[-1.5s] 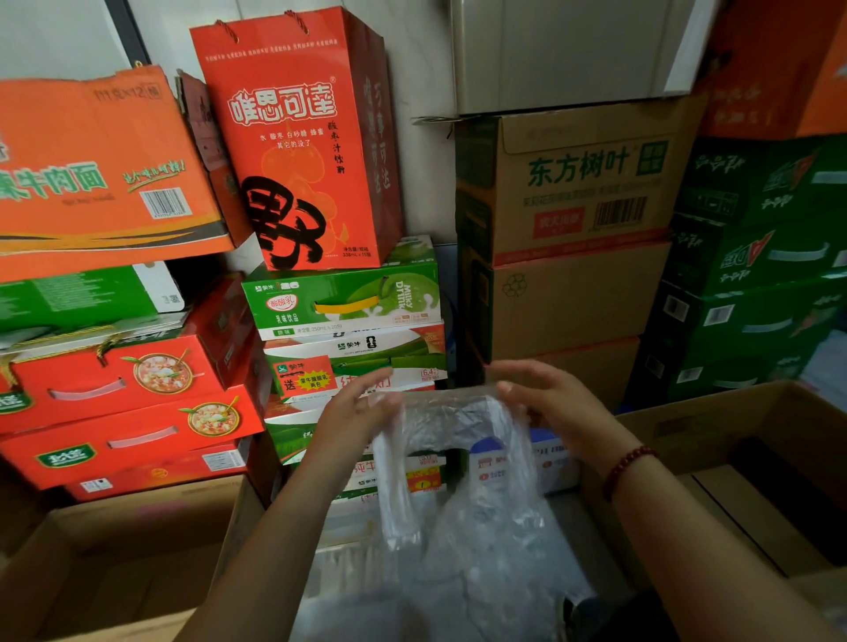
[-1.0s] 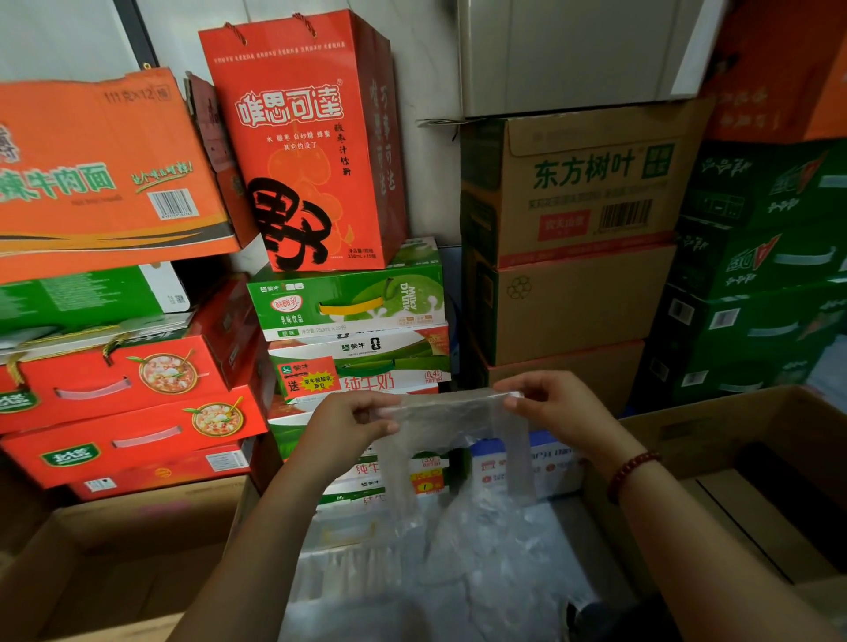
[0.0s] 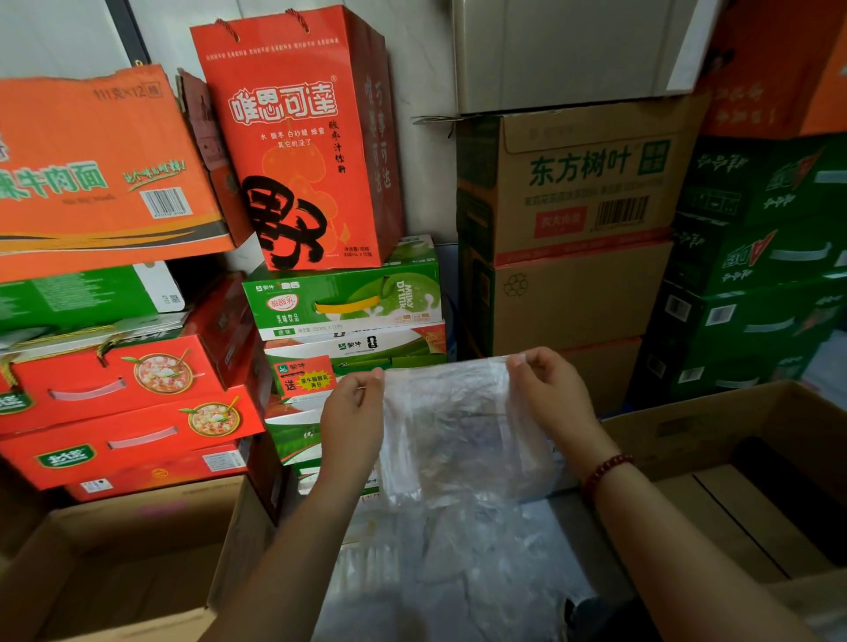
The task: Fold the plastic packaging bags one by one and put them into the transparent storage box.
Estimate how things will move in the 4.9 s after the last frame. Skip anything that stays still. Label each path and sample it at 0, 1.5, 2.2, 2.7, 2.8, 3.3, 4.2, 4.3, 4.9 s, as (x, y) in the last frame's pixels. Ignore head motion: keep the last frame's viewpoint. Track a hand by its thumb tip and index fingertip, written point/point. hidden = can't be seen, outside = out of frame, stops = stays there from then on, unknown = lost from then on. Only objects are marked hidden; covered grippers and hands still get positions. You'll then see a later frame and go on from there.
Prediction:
clear plastic bag with handles: (457, 430) (469, 497) (458, 403) (468, 404) (473, 406) (475, 410) (445, 377) (443, 402) (441, 401)
left hand: (376, 369)/(387, 388) (457, 450)/(453, 460) (426, 384)/(428, 403) (440, 381)/(444, 394) (442, 378)/(443, 396) (429, 393)/(441, 392) (372, 358)/(394, 361) (375, 359)/(395, 370) (390, 369)/(400, 359)
right hand: (515, 353)/(509, 368) (472, 382)/(470, 396) (457, 400)/(457, 398) (455, 397)/(453, 394) (458, 397)/(457, 397) (462, 399)/(461, 406) (501, 374)/(490, 360) (506, 371)/(495, 358) (472, 381)/(476, 327)

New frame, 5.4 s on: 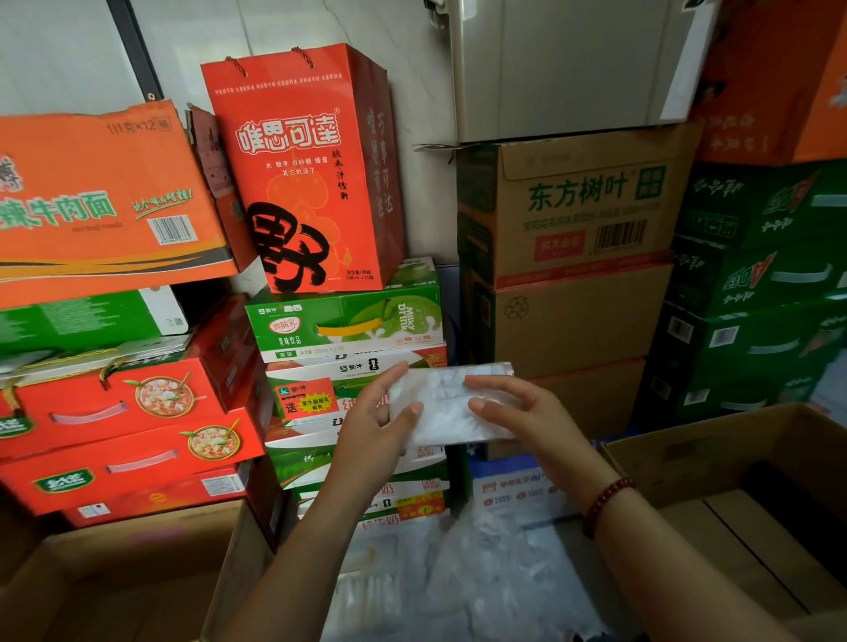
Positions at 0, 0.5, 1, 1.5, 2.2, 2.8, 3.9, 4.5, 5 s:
clear plastic bag with handles: (450, 404) (446, 399) (440, 420) (450, 425) (461, 412) (440, 396) (451, 384) (440, 408) (453, 436)
left hand: (418, 403)/(414, 359) (418, 406)/(394, 349) (404, 388)/(414, 396) (404, 387)/(418, 418) (406, 386)/(428, 406) (421, 398)/(426, 399) (425, 396)/(437, 410) (427, 394)/(420, 373) (434, 404)/(439, 395)
right hand: (475, 404)/(465, 383) (495, 395)/(483, 360) (462, 408)/(488, 362) (488, 385)/(486, 401) (531, 370)/(519, 385) (503, 389)/(502, 378) (478, 387)/(480, 400) (461, 405)/(471, 415) (468, 397)/(473, 379)

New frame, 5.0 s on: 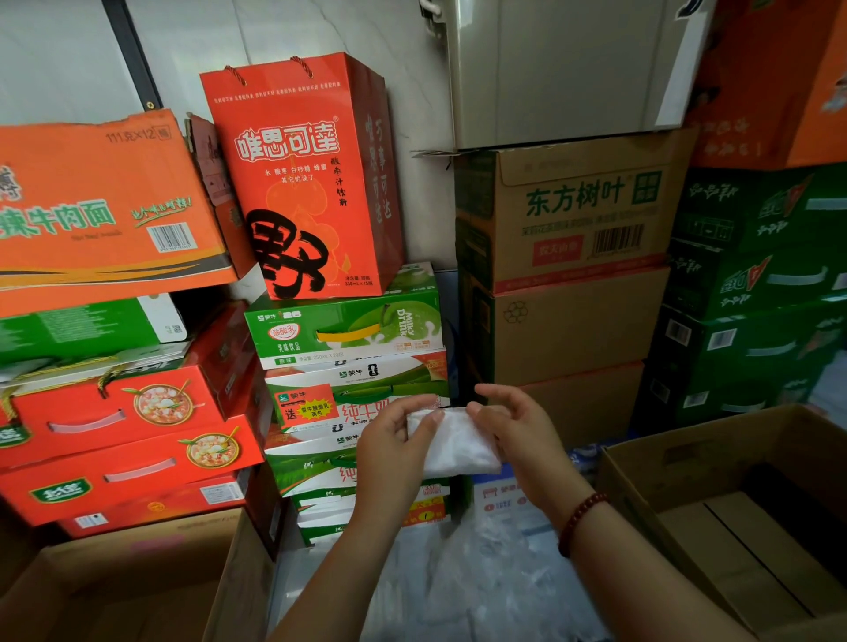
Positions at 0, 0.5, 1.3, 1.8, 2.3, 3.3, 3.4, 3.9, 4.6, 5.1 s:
clear plastic bag with handles: (454, 442) (446, 436) (442, 426) (444, 424) (456, 453) (439, 413) (438, 411) (387, 427) (314, 482) (306, 541)
left hand: (435, 410)/(440, 400) (420, 404)/(426, 394) (458, 411)/(460, 413) (433, 407)/(441, 408) (445, 430)/(448, 433) (424, 419)/(427, 430) (422, 419)/(426, 428) (377, 410)/(375, 403) (303, 478)/(304, 479) (298, 539)/(296, 535)
right hand: (469, 402)/(474, 384) (450, 400)/(450, 408) (471, 393)/(471, 397) (474, 391)/(472, 394) (465, 401)/(462, 405) (459, 411)/(454, 429) (458, 405)/(453, 428) (402, 414)/(411, 439) (325, 468)/(327, 463) (317, 528)/(313, 519)

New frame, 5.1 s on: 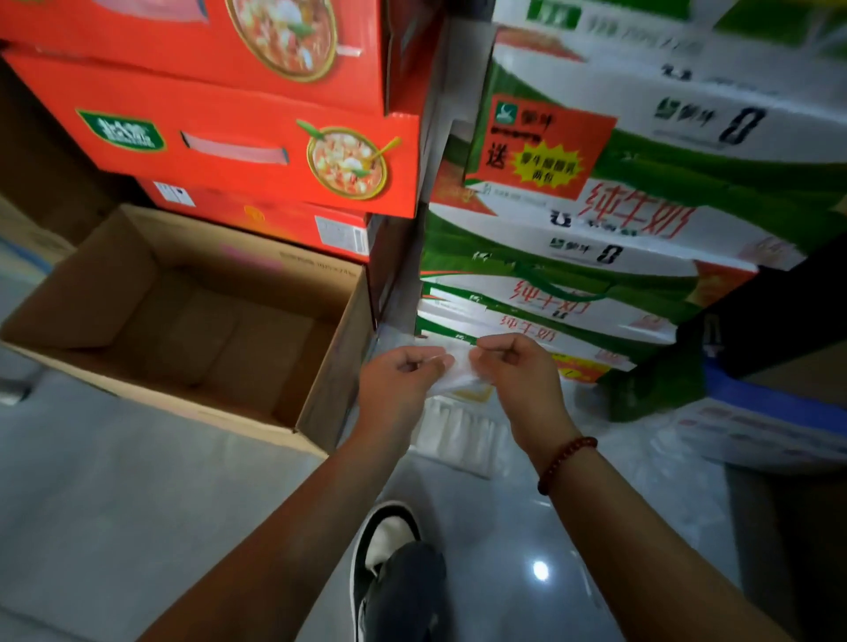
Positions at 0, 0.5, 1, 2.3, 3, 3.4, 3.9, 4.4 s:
clear plastic bag with handles: (457, 369) (439, 413) (432, 447) (423, 428) (429, 430) hidden hidden hidden
clear plastic bag with handles: hidden hidden hidden hidden hidden (612, 464) (626, 457) (682, 480)
left hand: (446, 360)/(447, 356) (423, 410)/(425, 397) (416, 449)/(414, 442) (435, 435)/(414, 411) (437, 436)/(417, 411) (490, 447)/(484, 420) (599, 463)/(578, 429) (636, 446)/(637, 450)
right hand: (473, 357)/(478, 346) (452, 400)/(449, 387) (443, 418)/(444, 412) (420, 406)/(426, 411) (431, 414)/(425, 413) (526, 432)/(515, 427) (628, 492)/(650, 476) (672, 470)/(676, 466)

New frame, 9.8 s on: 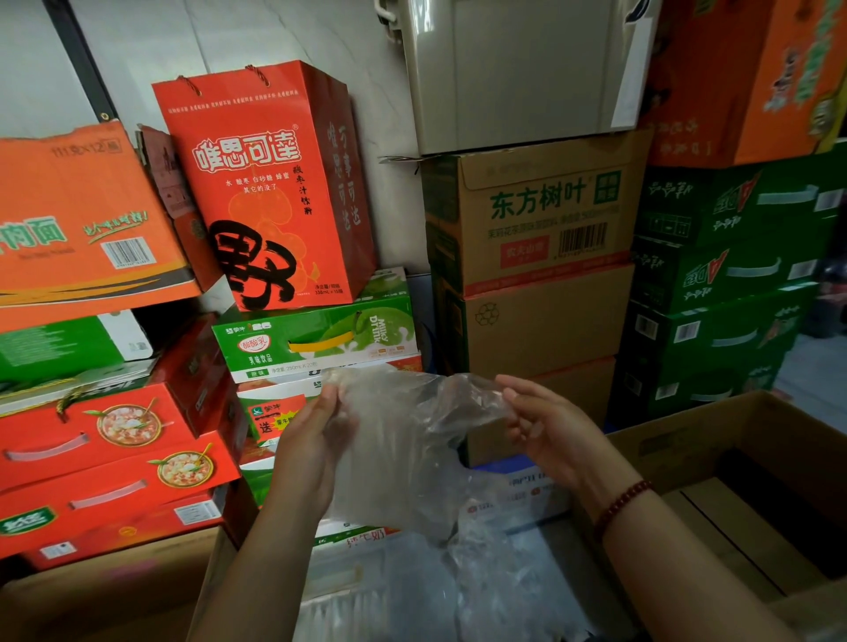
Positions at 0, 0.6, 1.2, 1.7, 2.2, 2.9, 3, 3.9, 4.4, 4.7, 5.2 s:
clear plastic bag with handles: (404, 443) (393, 448) (388, 450) (386, 452) (389, 467) (458, 493) (468, 520) (447, 471) (454, 499) (457, 500) (473, 473)
left hand: (334, 383)/(354, 381) (300, 395)/(320, 406) (288, 398)/(315, 405) (283, 396)/(312, 413) (306, 388)/(333, 398) (410, 432)/(409, 441) (397, 427)/(399, 433) (366, 393)/(384, 403) (422, 407)/(425, 406) (439, 405)/(448, 405) (381, 413)/(419, 437)
right hand: (503, 399)/(491, 385) (514, 402)/(501, 402) (507, 395)/(494, 398) (522, 384)/(511, 410) (490, 398)/(484, 388) (480, 403)/(478, 414) (485, 402)/(484, 411) (500, 384)/(496, 417) (442, 432)/(451, 375) (438, 437)/(445, 438) (502, 391)/(483, 392)

